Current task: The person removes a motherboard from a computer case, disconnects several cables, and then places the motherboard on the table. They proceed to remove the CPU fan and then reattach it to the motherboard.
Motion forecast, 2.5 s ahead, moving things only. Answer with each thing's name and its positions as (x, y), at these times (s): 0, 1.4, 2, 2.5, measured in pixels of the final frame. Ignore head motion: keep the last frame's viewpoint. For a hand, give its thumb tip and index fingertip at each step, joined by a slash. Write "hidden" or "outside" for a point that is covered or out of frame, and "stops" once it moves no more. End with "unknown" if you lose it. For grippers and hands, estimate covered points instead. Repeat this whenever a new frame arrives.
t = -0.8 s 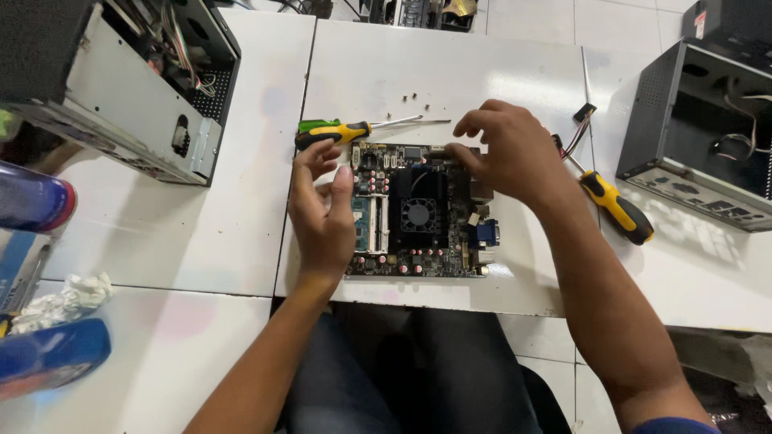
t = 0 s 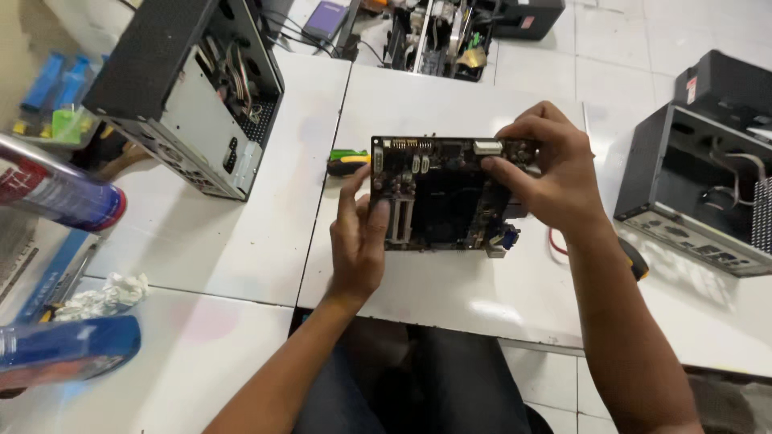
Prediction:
small black motherboard with CPU fan: (446, 195) (425, 216) (463, 218) (426, 238)
left hand: (377, 211)/(368, 173) (358, 174)/(368, 180) (494, 302)/(420, 164) (369, 239)/(402, 226)
right hand: (484, 165)/(495, 144) (473, 199)/(466, 151) (484, 202)/(467, 162) (489, 222)/(508, 186)

